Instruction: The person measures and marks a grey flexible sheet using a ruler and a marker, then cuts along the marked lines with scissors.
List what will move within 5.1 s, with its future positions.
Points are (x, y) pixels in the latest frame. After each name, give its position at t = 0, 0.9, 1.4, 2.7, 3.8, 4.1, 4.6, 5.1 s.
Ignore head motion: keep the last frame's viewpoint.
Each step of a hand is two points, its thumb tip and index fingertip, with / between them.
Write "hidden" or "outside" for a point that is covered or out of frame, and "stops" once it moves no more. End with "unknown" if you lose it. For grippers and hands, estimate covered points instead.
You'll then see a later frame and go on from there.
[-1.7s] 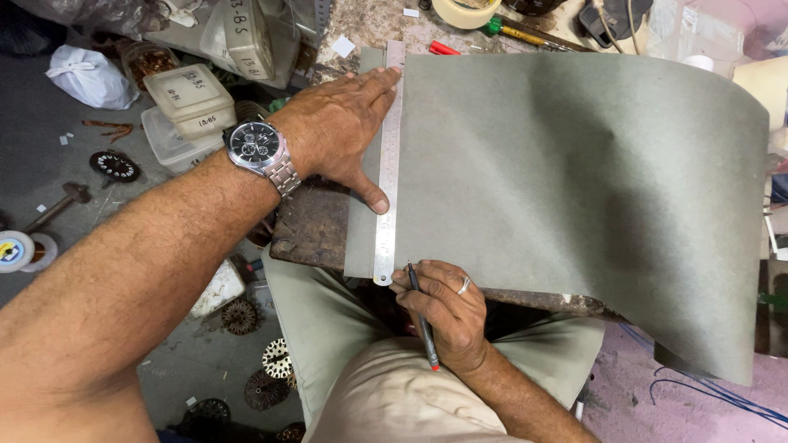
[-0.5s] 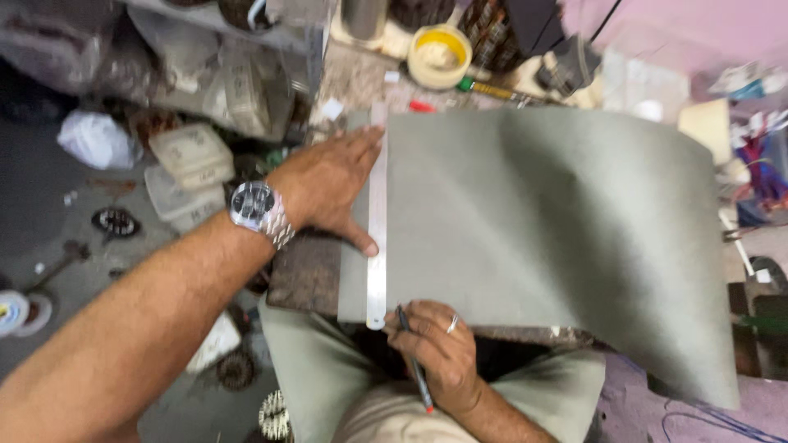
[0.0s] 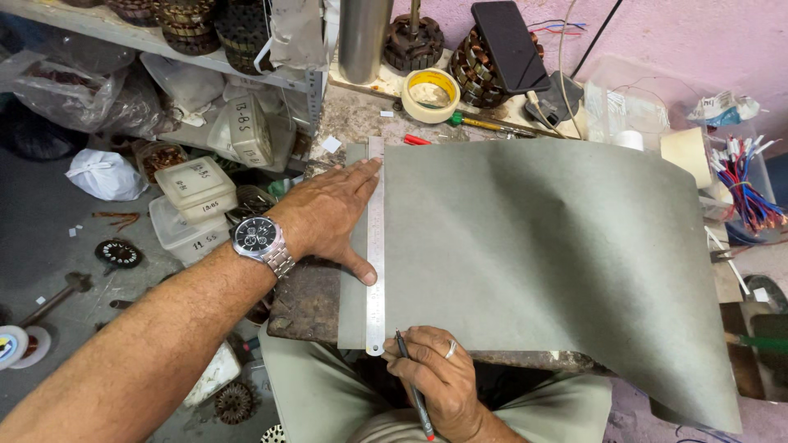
black marker with red end: (415, 386) (415, 385) (416, 382) (412, 141) (413, 168) (416, 208) (422, 300) (425, 373)
right hand: (385, 360)/(397, 363) (391, 363)/(398, 361) (388, 362)/(398, 362) (392, 147)/(396, 136) (392, 176)/(393, 164) (393, 215)/(393, 203) (400, 307)/(396, 289) (403, 386)/(394, 361)

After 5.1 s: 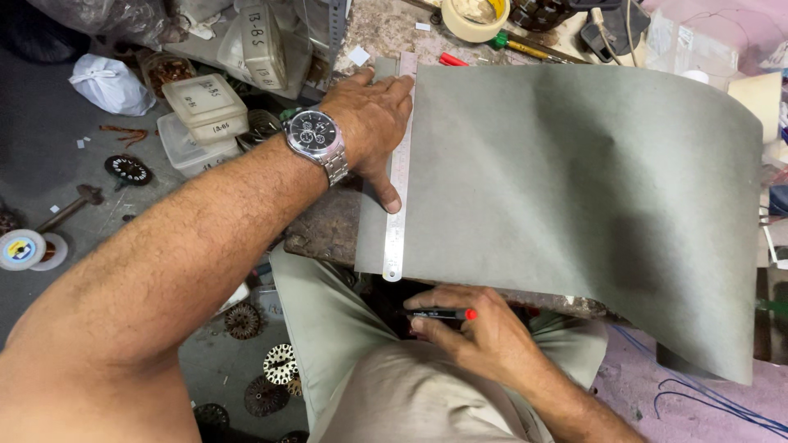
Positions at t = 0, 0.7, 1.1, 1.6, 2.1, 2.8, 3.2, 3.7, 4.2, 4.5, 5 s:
grey flexible sheet: (564, 185) (564, 185) (587, 189) (557, 200) (534, 221) (512, 199) stops
steel ruler: (400, 166) (440, 148) (453, 178) (452, 201) (461, 260) (458, 278) (460, 281) (459, 281) (457, 276) stops
black marker with red end: (441, 314) (469, 219) (489, 221) (509, 232) (525, 286) (538, 304) (540, 307) (539, 307) (445, 224) (427, 218) (425, 218)
left hand: (388, 216)/(402, 100) (401, 214)/(386, 179) (390, 264)/(385, 212) (338, 196)/(337, 164) (396, 290)/(374, 232) (382, 292)/(378, 246) stops
right hand: (418, 324)/(410, 299) (449, 227)/(454, 194) (489, 232)/(473, 196) (495, 233)/(484, 206) (496, 293)/(492, 269) (512, 314)/(504, 292) (513, 317)/(507, 296) (508, 319)/(502, 291) (415, 239)/(409, 221) (394, 228)/(393, 220) (394, 231)/(392, 220)

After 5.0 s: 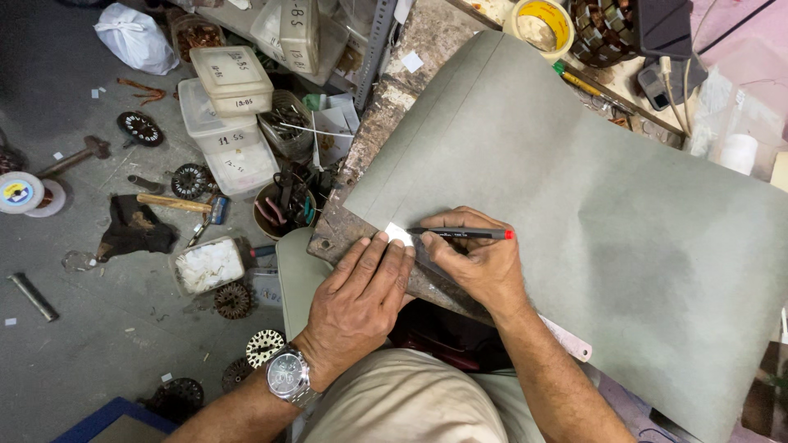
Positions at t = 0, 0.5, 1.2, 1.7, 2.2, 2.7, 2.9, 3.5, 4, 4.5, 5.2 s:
grey flexible sheet: (566, 230) (566, 230) (566, 230) (566, 230) (566, 230) (566, 230) (566, 230) (566, 230) (592, 249) (572, 293) (559, 276)
steel ruler: (483, 290) (483, 292) (484, 291) (484, 290) (484, 290) (484, 290) (484, 289) (484, 289) (510, 242) (498, 290) (526, 159)
black marker with red end: (461, 231) (460, 233) (478, 240) (476, 243) (476, 245) (474, 244) (475, 244) (494, 272) (508, 255) (502, 307) (521, 176)
left hand: (408, 297)/(408, 249) (407, 296)/(408, 249) (406, 294)/(408, 248) (411, 293)/(409, 252) (409, 293)/(408, 252) (410, 293)/(409, 251) (409, 294)/(408, 253) (410, 294)/(409, 250) (442, 291)/(411, 208) (412, 342)/(369, 280) (452, 217)/(433, 191)
right hand: (427, 239)/(426, 228) (427, 239)/(426, 229) (444, 246)/(442, 233) (441, 249)/(441, 236) (440, 250)/(440, 236) (439, 249)/(439, 238) (439, 249)/(439, 237) (463, 267)/(460, 251) (496, 247)/(487, 233) (484, 298)/(485, 282) (525, 177)/(507, 157)

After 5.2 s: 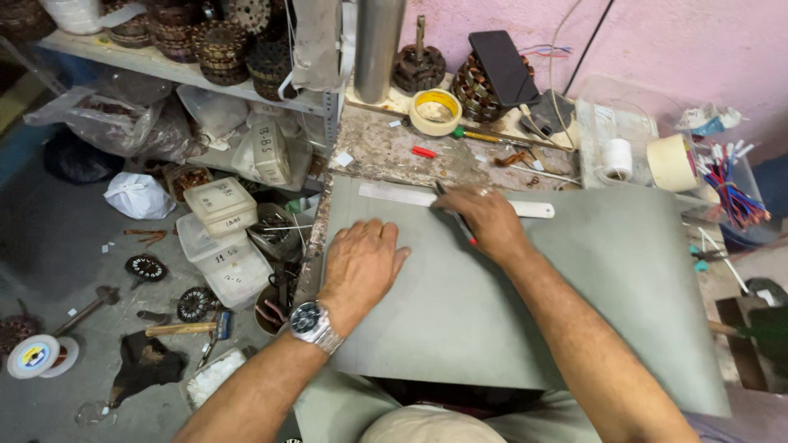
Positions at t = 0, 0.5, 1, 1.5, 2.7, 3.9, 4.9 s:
black marker with red end: (457, 214) (469, 211) (469, 212) (471, 212) (423, 167) (421, 167) (436, 171)
left hand: (409, 258)/(390, 242) (410, 240)/(390, 196) (413, 238)/(387, 193) (414, 239)/(387, 193) (409, 234)/(385, 192) unknown
right hand: (460, 214)/(441, 202) (468, 210)/(453, 197) (467, 209)/(452, 198) (467, 208)/(453, 198) (402, 179)/(401, 173) (400, 182)/(399, 175) (415, 183)/(416, 176)

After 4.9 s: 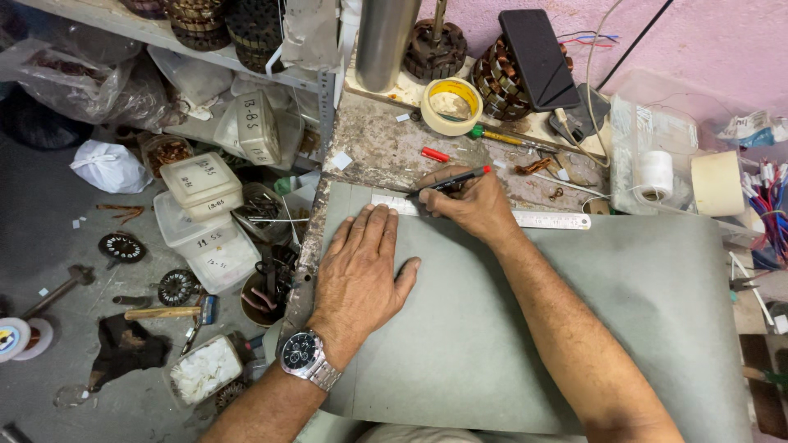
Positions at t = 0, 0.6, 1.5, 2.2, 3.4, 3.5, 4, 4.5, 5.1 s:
grey flexible sheet: (520, 315) (520, 315) (520, 315) (520, 315) (531, 309) (536, 307) stops
steel ruler: (480, 214) (480, 214) (481, 216) (498, 327) (444, 288) (442, 295) (383, 307) (394, 277) (394, 276)
black marker with red end: (448, 182) (446, 182) (459, 182) (509, 358) (456, 309) (448, 315) (398, 380) (413, 352) (409, 404)
left hand: (417, 261)/(389, 210) (416, 260)/(388, 210) (416, 261)/(389, 210) (415, 257)/(390, 209) (400, 275)/(401, 207) (403, 270)/(409, 205) (399, 241)/(407, 195) (389, 296)/(404, 207) (372, 319)/(404, 199)
right hand: (423, 197)/(424, 187) (420, 197)/(421, 186) (431, 195)/(426, 178) (500, 347)/(496, 319) (435, 316)/(442, 284) (428, 320)/(434, 285) (375, 390)/(380, 343) (387, 366)/(391, 331) (384, 404)/(381, 379)

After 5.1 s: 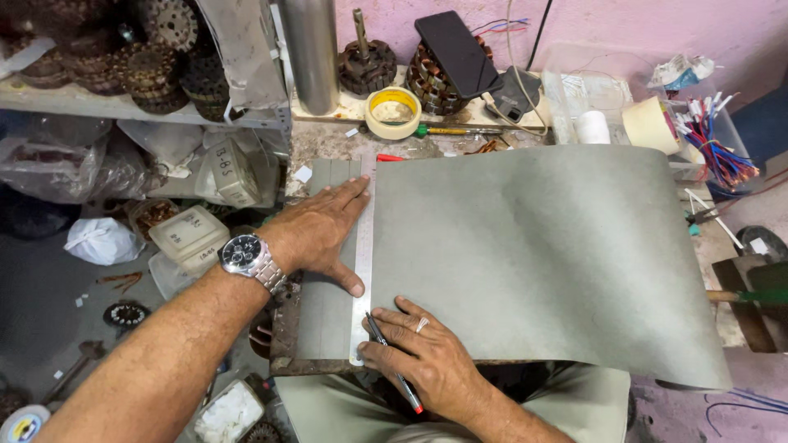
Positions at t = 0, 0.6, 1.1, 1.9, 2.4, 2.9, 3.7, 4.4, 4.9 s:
black marker with red end: (394, 363) (393, 367) (394, 369) (396, 392) (402, 396) stops
right hand: (372, 367)/(365, 345) (368, 371)/(363, 352) (367, 371)/(363, 351) (380, 388)/(368, 377) (380, 388)/(374, 382) stops

